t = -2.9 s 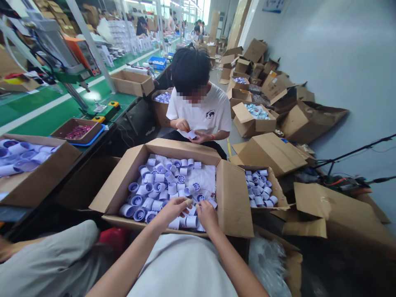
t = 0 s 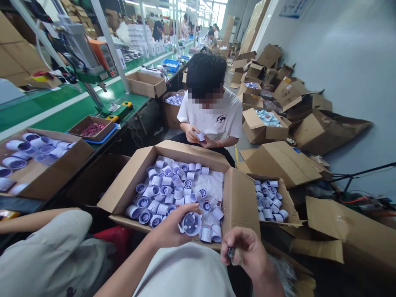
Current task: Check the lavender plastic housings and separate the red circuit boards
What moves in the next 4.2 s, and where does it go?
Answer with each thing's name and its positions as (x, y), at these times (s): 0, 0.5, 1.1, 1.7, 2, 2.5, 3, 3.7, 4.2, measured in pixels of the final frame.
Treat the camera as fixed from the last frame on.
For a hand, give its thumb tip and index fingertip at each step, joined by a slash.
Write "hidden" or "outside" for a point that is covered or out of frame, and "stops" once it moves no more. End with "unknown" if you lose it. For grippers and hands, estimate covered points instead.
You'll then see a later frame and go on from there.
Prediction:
lavender plastic housing: (191, 224) (192, 230) (196, 235) (198, 238) (201, 240) (202, 237) hidden hidden hidden
small red circuit board with wires: (231, 252) (212, 261) (209, 238) hidden hidden hidden hidden hidden hidden
left hand: (192, 238)/(198, 206) (184, 249)/(192, 222) (187, 251)/(203, 230) (189, 253)/(207, 231) (189, 253)/(205, 233) (192, 248)/(206, 233) (199, 221)/(205, 219) (175, 219)/(176, 218) (175, 205)/(176, 206)
right hand: (233, 257)/(228, 246) (212, 266)/(207, 259) (207, 247)/(201, 235) (208, 238)/(199, 235) (209, 237)/(209, 228) (208, 237)/(202, 215) unknown

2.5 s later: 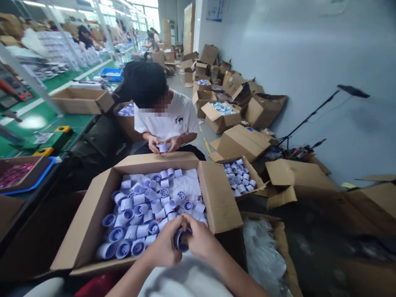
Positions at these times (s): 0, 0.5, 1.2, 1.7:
left hand: (174, 255)/(183, 234) (182, 225)/(188, 221) (161, 235)/(162, 234) (157, 220)/(158, 221)

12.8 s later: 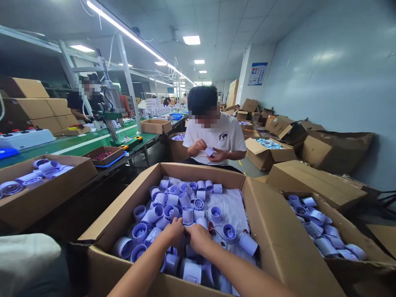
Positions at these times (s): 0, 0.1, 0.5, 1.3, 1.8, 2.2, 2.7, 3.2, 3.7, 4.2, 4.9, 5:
lavender plastic housing: hidden hidden (184, 218) (196, 216) (193, 215) (195, 215) (193, 217) (190, 214) (188, 204) (193, 200) (194, 204) (194, 205)
small red circuit board with wires: hidden hidden (195, 209) (211, 206) (211, 214) (218, 215) (216, 212) (216, 203) (211, 200) (212, 199) (210, 212) (209, 213)
left hand: (186, 263)/(185, 241) (186, 260)/(186, 241) (187, 228)/(190, 216) (210, 214)/(213, 208) (208, 217)/(208, 215) (208, 216)/(210, 203) (206, 213)/(206, 215) (204, 207)/(201, 210) (198, 198)/(194, 197) (199, 210)/(195, 192) (195, 216)/(199, 196) (195, 217)/(200, 197)
right hand: (189, 239)/(183, 239) (190, 238)/(183, 238) (195, 214)/(193, 212) (214, 207)/(207, 203) (213, 214)/(208, 211) (219, 215)/(214, 212) (220, 211)/(211, 208) (217, 201)/(212, 200) (211, 202)/(212, 198) (214, 199)/(212, 195) (211, 212)/(207, 210) (210, 213)/(207, 212)

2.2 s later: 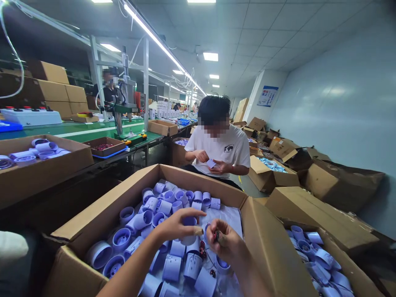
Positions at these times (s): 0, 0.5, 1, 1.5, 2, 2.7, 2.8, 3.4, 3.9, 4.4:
lavender plastic housing: (189, 229) (187, 232) (183, 227) (182, 215) (188, 210) (188, 215) (189, 217) (188, 215) (189, 218) (192, 226)
small red circuit board with wires: (216, 235) (213, 231) (214, 220) (209, 216) (211, 214) (206, 230) (205, 231) (203, 230) (202, 225) hidden
left hand: (203, 233)/(206, 219) (202, 231)/(201, 232) (200, 221)/(196, 225) (195, 210)/(189, 207) (193, 224)/(192, 202) (187, 230)/(196, 207) (187, 231)/(197, 210) (184, 230)/(194, 208) (182, 230)/(197, 213) (187, 238)/(202, 218)
right hand: (217, 236)/(212, 231) (219, 231)/(209, 225) (217, 218)/(211, 216) (209, 218)/(210, 213) (213, 214)/(211, 209) (208, 231)/(203, 227) (207, 232)/(203, 228) (203, 232)/(199, 229) (200, 226)/(199, 221) (199, 230)/(192, 224)

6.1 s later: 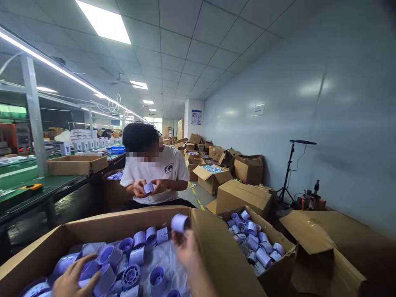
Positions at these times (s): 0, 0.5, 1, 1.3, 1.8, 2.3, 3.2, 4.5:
lavender plastic housing: hidden hidden hidden (95, 270) outside outside (107, 286) (106, 273)
small red circuit board with wires: hidden hidden hidden (141, 289) (137, 294) (137, 286) (135, 275) (122, 296)
right hand: (183, 224)/(180, 224) outside (159, 281)/(154, 272) (139, 258)/(144, 261) (148, 254)/(150, 250) (146, 253)/(153, 234) (132, 273)/(138, 268) outside/(122, 294)

